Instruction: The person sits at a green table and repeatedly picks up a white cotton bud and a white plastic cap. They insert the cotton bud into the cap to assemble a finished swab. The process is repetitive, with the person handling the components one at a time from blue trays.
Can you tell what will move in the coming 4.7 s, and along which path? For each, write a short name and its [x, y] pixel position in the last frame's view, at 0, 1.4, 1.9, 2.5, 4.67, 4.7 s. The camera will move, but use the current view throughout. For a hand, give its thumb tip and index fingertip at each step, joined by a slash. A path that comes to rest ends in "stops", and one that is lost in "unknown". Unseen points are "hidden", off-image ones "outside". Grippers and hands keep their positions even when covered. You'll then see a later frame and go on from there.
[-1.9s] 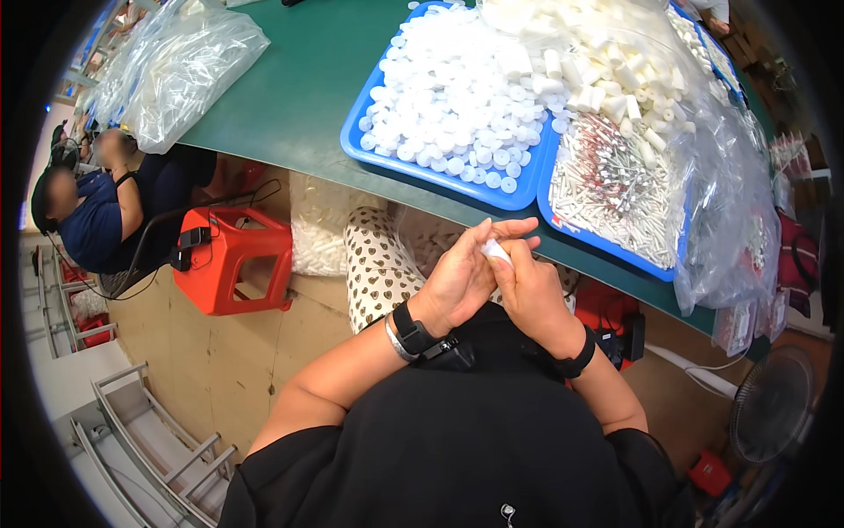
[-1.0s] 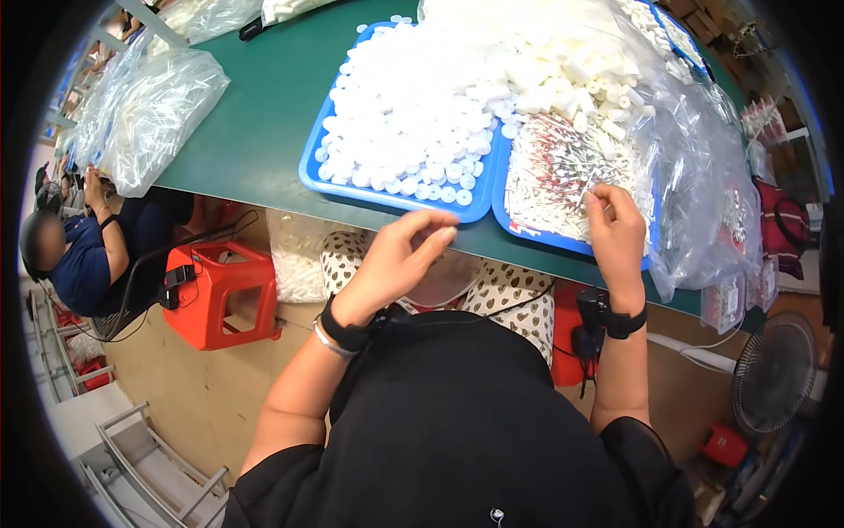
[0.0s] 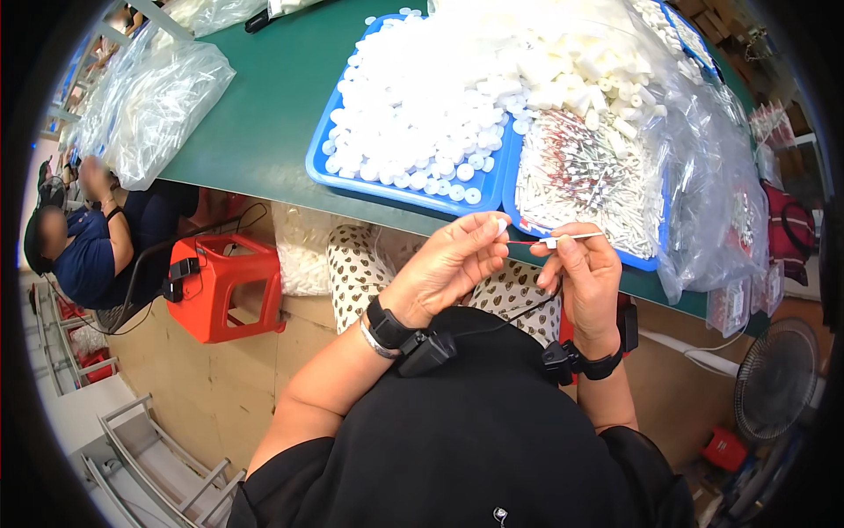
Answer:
white stick with red wire: [567, 239] [527, 253] [524, 251] [515, 220] [525, 259] [525, 259]
round white plastic cap: [501, 226] [514, 248] [503, 231] [490, 200] [510, 235] [511, 236]
left hand: [489, 218]/[507, 221] [508, 246]/[522, 244] [487, 225]/[506, 228] [476, 200]/[493, 187] [503, 224]/[521, 221] [503, 224]/[522, 222]
right hand: [565, 238]/[555, 232] [524, 254]/[518, 261] [558, 220]/[549, 210] [546, 236]/[549, 229] [619, 140]/[626, 136] [619, 141]/[625, 136]

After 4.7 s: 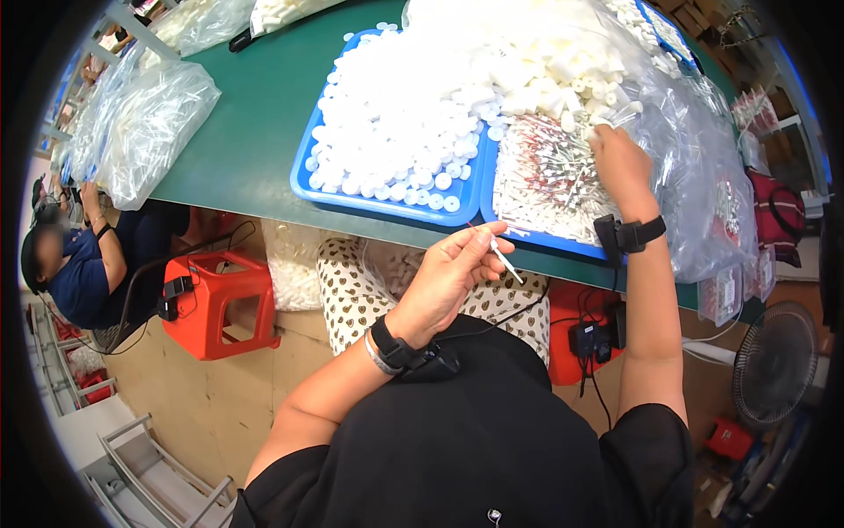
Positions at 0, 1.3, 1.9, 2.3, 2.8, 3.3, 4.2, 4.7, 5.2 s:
round white plastic cap: [491, 240] [501, 237] [494, 250] [484, 257] [464, 243] [450, 234] [474, 266] [474, 256] [461, 244]
white plastic sleeve: hidden [512, 237] [510, 263] [505, 278] [493, 256] [481, 237] [488, 265] [487, 256] [475, 248]
clear plastic tube: hidden hidden hidden hidden [605, 166] [503, 243] hidden hidden hidden
left hand: [482, 229]/[502, 226] [491, 228]/[505, 223] [505, 252]/[514, 230] [497, 253]/[504, 260] [480, 232]/[497, 243] [467, 220]/[476, 222] [504, 271]/[517, 239] [471, 237]/[502, 219] [453, 222]/[486, 206]
right hand: [597, 141]/[603, 135] [508, 257]/[522, 248] [531, 239]/[533, 229] [615, 138]/[614, 115] [595, 185]/[600, 160] [510, 261]/[513, 234] [493, 272]/[486, 254] [486, 264]/[488, 245] [471, 257]/[477, 235]

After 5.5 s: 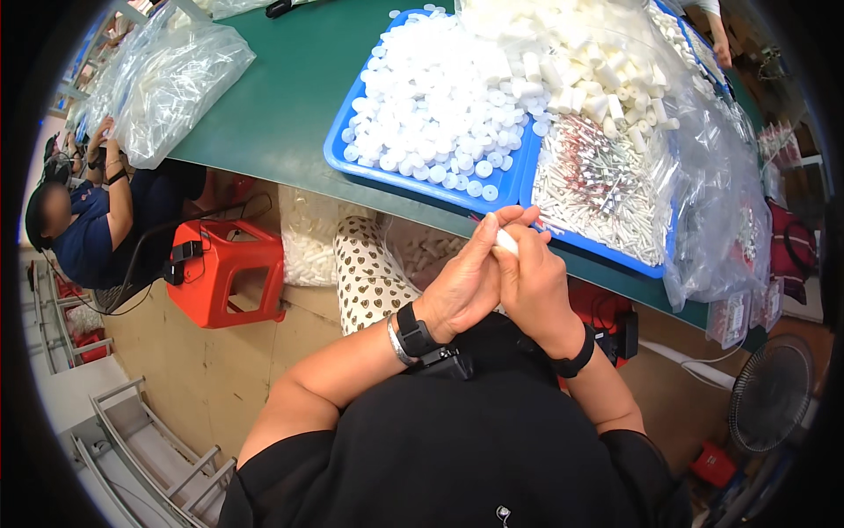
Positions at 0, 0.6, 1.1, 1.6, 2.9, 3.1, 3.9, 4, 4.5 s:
white plastic sleeve: [506, 242] [499, 242] [476, 248] hidden hidden hidden hidden hidden hidden
round white plastic cap: hidden hidden hidden hidden [504, 214] [503, 213] [527, 229] [527, 229] [510, 223]
left hand: [488, 212]/[525, 205] [468, 212]/[512, 208] [464, 230]/[503, 241] [451, 237]/[459, 227] [487, 202]/[507, 204] [486, 202]/[503, 204] [514, 223]/[529, 226] [516, 226]/[533, 230] [499, 215]/[516, 216]
right hand: [501, 245]/[505, 232] [516, 228]/[487, 248] [474, 259]/[477, 254] [611, 208]/[607, 196] [548, 245]/[555, 239] [548, 246]/[554, 241] [538, 247]/[542, 247] [535, 245]/[536, 249] [550, 214]/[550, 212]

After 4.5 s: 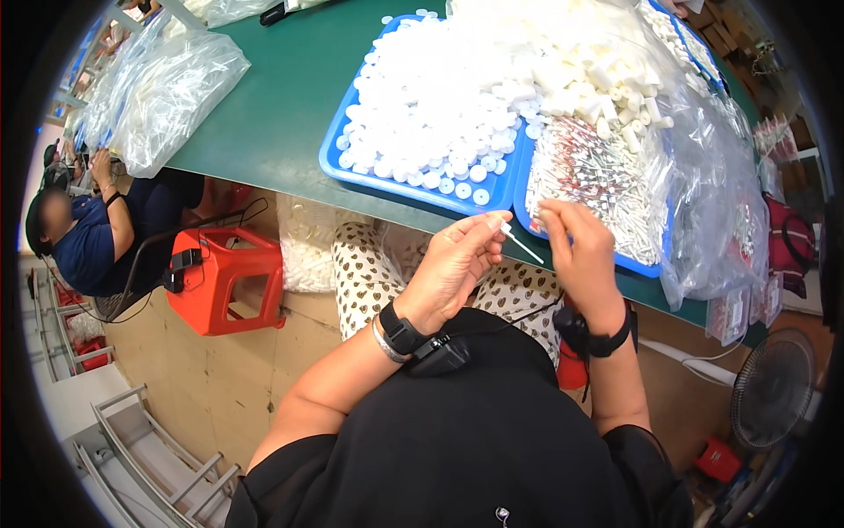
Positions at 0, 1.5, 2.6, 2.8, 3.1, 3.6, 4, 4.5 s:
white stick with red wire: [525, 247] [528, 230] [536, 243] [546, 250] [534, 273] [543, 289] [538, 291] [533, 293]
round white plastic cap: [504, 227] [515, 218] [516, 218] [531, 223] [528, 254] [520, 251] [518, 249] [503, 257]
white plastic sleeve: hidden hidden [613, 159] [553, 226] [545, 249] [527, 269] [527, 264] [520, 276]
left hand: [493, 220]/[510, 219] [505, 220]/[518, 203] [504, 212]/[527, 208] [520, 219]/[540, 215] [524, 255]/[532, 245] [515, 239]/[530, 242] [525, 255]/[533, 238] [526, 258]/[529, 249]
right hand: [544, 217]/[544, 214] [540, 235]/[533, 246] [613, 178]/[609, 164] [564, 232]/[546, 218] [554, 244]/[534, 244] [536, 267]/[530, 260] [542, 263]/[535, 260] [641, 188]/[649, 169]

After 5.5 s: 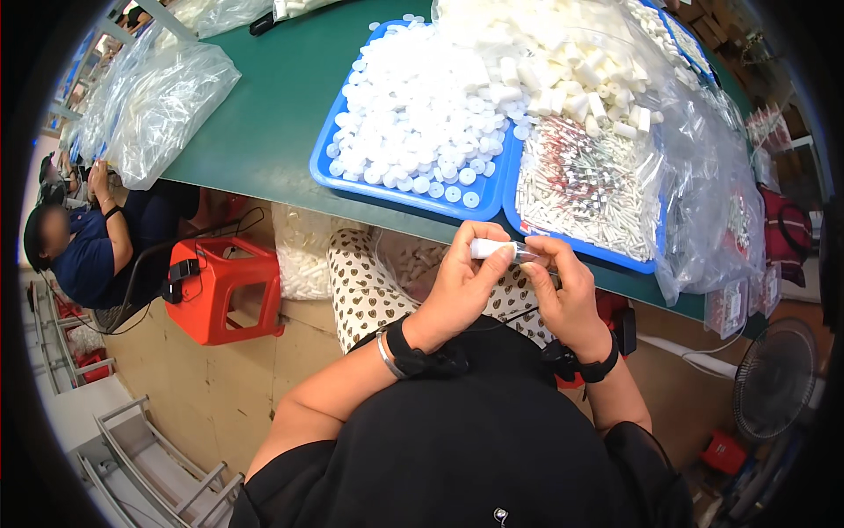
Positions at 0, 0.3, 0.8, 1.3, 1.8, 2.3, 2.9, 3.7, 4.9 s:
round white plastic cap: [476, 248] [493, 270] [492, 262] [491, 255] [480, 243] hidden hidden hidden hidden
white plastic sleeve: [497, 249] [510, 272] [512, 263] [506, 256] [494, 251] [492, 253] [477, 264] [443, 281] hidden
left hand: [507, 250]/[505, 237] [529, 284]/[534, 243] [498, 242]/[528, 226] [489, 234]/[521, 221] [468, 220]/[511, 214] [463, 226]/[505, 220] [459, 241]/[502, 244] [441, 242]/[459, 263] [486, 200]/[485, 186]
right hand: [524, 270]/[529, 247] [519, 279]/[513, 265] [504, 271]/[511, 251] [503, 262]/[509, 245] [488, 260]/[495, 241] [496, 257]/[484, 263] [476, 268]/[471, 265] [457, 297]/[464, 277] [563, 242]/[567, 242]

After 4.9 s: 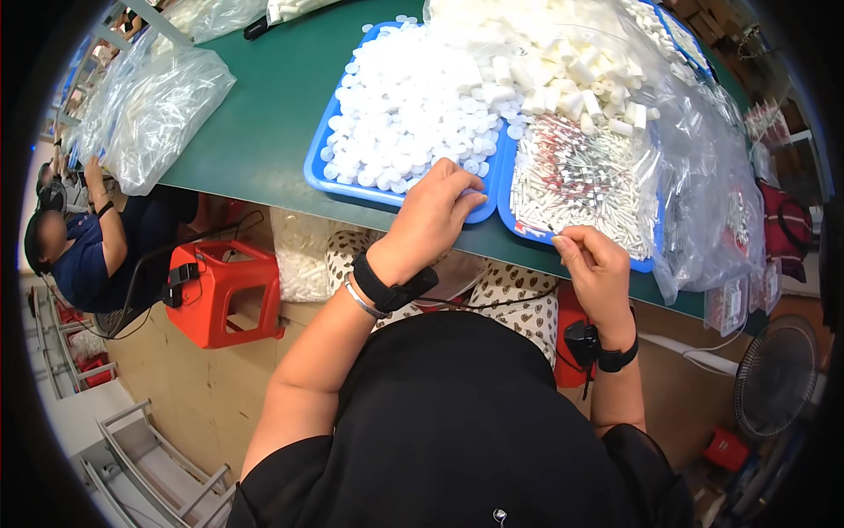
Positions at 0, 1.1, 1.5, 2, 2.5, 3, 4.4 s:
white stick with red wire: [551, 239] [529, 249] [531, 260] [516, 244] [525, 247] [519, 247] [524, 230]
left hand: [481, 200]/[480, 187] [485, 226]/[503, 223] [492, 233]/[510, 229] [500, 239]/[522, 236] [489, 224]/[505, 219] [484, 224]/[500, 220] [491, 219]/[505, 205]
right hand: [558, 242]/[563, 242] [533, 257]/[536, 261] [526, 259]/[534, 259] [518, 247]/[513, 256] [586, 225]/[585, 223] [571, 223]/[567, 218] [536, 204]/[531, 201]

